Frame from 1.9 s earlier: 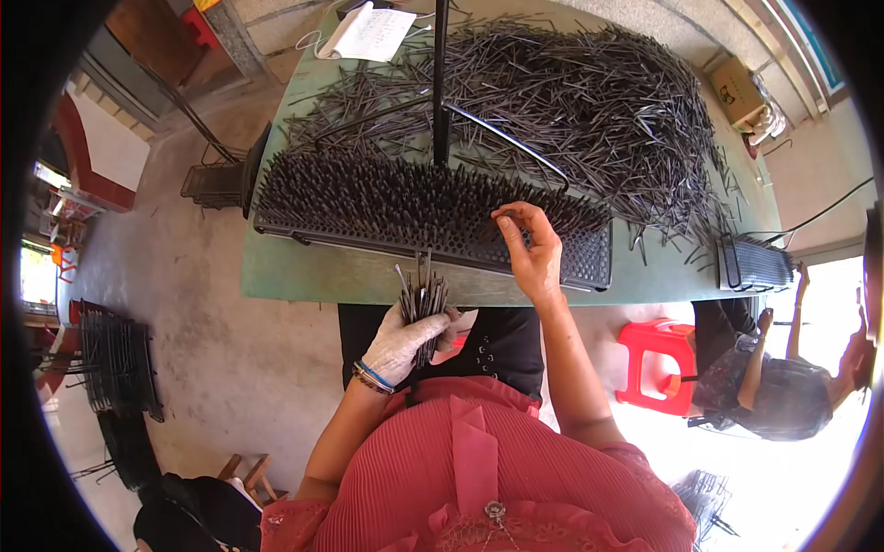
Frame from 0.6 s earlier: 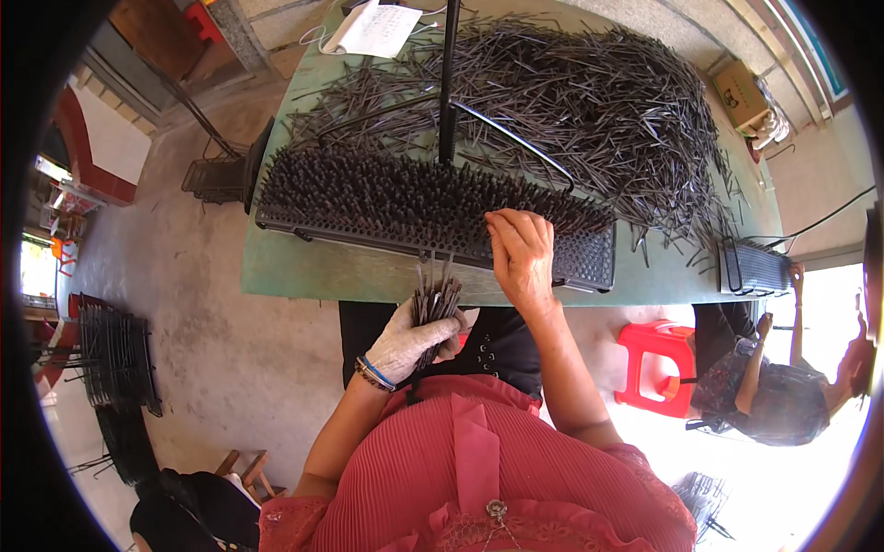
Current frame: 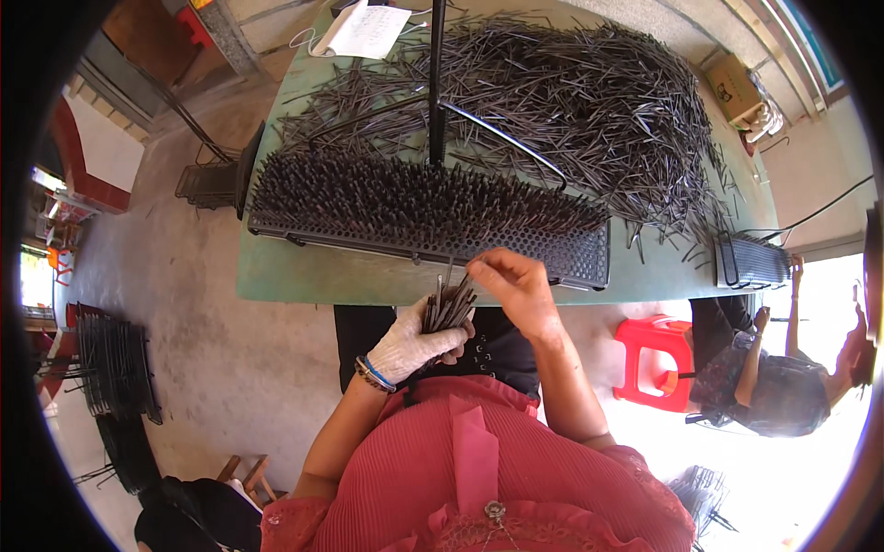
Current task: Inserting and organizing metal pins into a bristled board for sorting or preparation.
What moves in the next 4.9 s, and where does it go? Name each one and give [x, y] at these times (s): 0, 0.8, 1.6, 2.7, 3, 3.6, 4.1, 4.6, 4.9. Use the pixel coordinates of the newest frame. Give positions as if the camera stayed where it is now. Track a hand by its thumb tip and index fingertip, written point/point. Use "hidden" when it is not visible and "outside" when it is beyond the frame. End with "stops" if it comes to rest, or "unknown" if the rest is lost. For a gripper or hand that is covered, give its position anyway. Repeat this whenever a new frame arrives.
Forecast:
dark metal pin: [461, 284] [505, 220] hidden hidden hidden hidden hidden hidden hidden
dark metal pin: hidden hidden hidden hidden [496, 275] [490, 289] [506, 272] [523, 213] [524, 212]
left hand: [463, 336]/[464, 314] [469, 327]/[472, 312] [473, 330]/[477, 316] [476, 315]/[482, 306] [482, 309]/[482, 308] [475, 305]/[475, 303] [475, 311]/[472, 307] [469, 322]/[478, 308] [472, 323]/[478, 307]
right hand: [472, 270]/[470, 269] [506, 222]/[514, 210] [502, 228]/[503, 214] [488, 277]/[482, 277] [500, 269]/[490, 264] [502, 271]/[492, 264] [529, 250]/[520, 243] [532, 209]/[532, 196] [534, 209]/[535, 197]

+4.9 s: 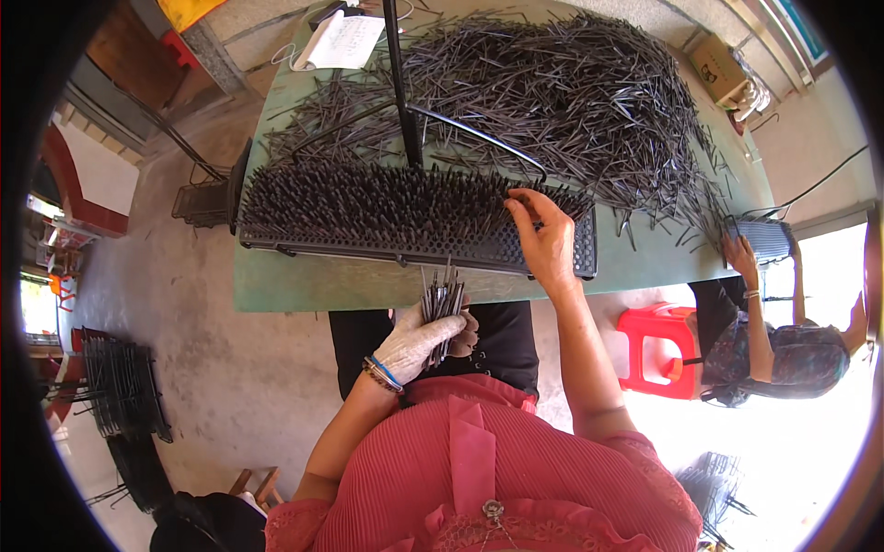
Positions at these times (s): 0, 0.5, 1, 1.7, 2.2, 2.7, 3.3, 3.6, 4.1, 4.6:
bundle of dark metal pins: [441, 308] [453, 313] [451, 314] [456, 313] [462, 315] [451, 308] [445, 301] stops
dark metal pin: hidden hidden hidden hidden [467, 288] [526, 199] hidden hidden hidden hidden
dark metal pin: hidden hidden hidden hidden hidden hidden hidden hidden [463, 286] [530, 222]
left hand: [459, 320]/[465, 305] [467, 330]/[472, 316] [467, 332]/[471, 317] [468, 335]/[471, 316] [473, 341]/[478, 310] [468, 328]/[475, 316] [458, 312]/[466, 311] stops
right hand: [513, 203]/[514, 191] [494, 219]/[494, 198] [496, 219]/[492, 197] [499, 220]/[487, 202] [476, 269]/[467, 267] [530, 202]/[532, 189] [515, 216]/[516, 202] [512, 216]/[509, 201] [466, 283]/[466, 279] [548, 214]/[550, 204]

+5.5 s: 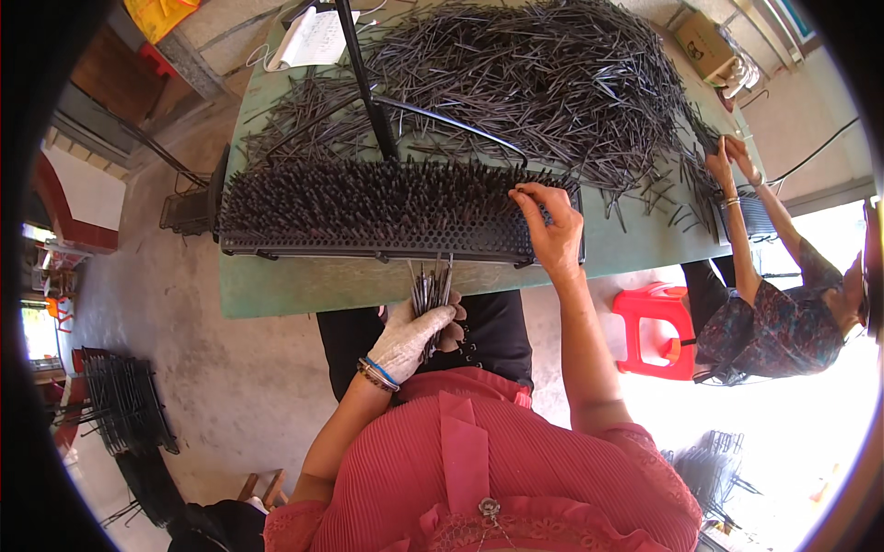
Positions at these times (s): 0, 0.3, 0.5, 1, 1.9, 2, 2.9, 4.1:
dark metal pin: hidden hidden hidden hidden hidden hidden [495, 232] [501, 201]
right hand: [521, 197]/[523, 185] [510, 203]/[512, 189] [505, 207]/[505, 190] [506, 203]/[503, 188] [505, 210]/[505, 194] [503, 211]/[504, 195] [508, 222]/[515, 215] [514, 200]/[516, 184]

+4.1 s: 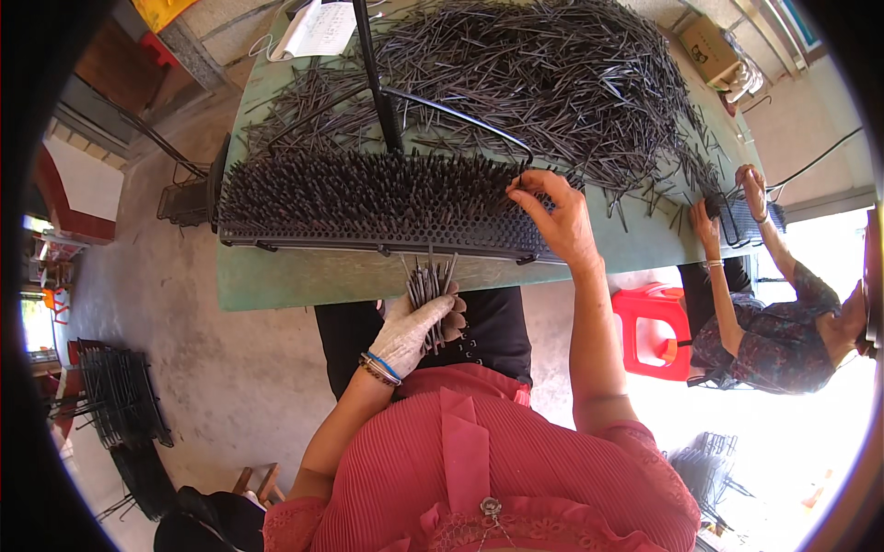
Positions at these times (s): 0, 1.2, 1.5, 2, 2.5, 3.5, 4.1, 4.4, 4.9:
dark metal pin: hidden hidden hidden hidden hidden hidden hidden [444, 270] [494, 203]
right hand: [518, 196]/[521, 180] [505, 209]/[518, 199] [500, 209]/[512, 200] [508, 210]/[518, 197] [469, 202]/[474, 177] [448, 223]/[443, 201] [452, 252]/[461, 236] [454, 259]/[450, 257] [509, 196]/[509, 185]

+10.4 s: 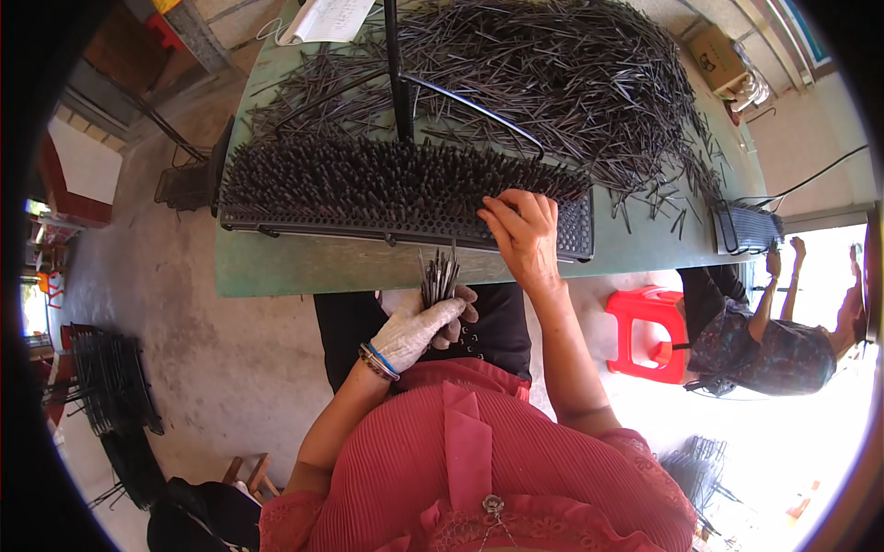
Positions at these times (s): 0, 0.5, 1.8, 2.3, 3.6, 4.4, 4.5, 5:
bundle of dark metal pins: [438, 287] [436, 284] [422, 279] stops
dark metal pin: hidden hidden [439, 262] [471, 196] hidden hidden hidden hidden
left hand: [458, 303]/[469, 301] [457, 301]/[470, 293] [442, 288]/[459, 289] [443, 288]/[452, 283] [445, 290]/[456, 287] [439, 287]/[452, 286] [441, 290]/[452, 288] [447, 304]/[459, 301]
right hand: [488, 214]/[492, 200] [471, 234]/[464, 233] [441, 259]/[442, 258] [482, 196]/[486, 178] [460, 210]/[458, 191] [466, 212]/[458, 189] [466, 212]/[461, 190] [438, 268]/[439, 263]

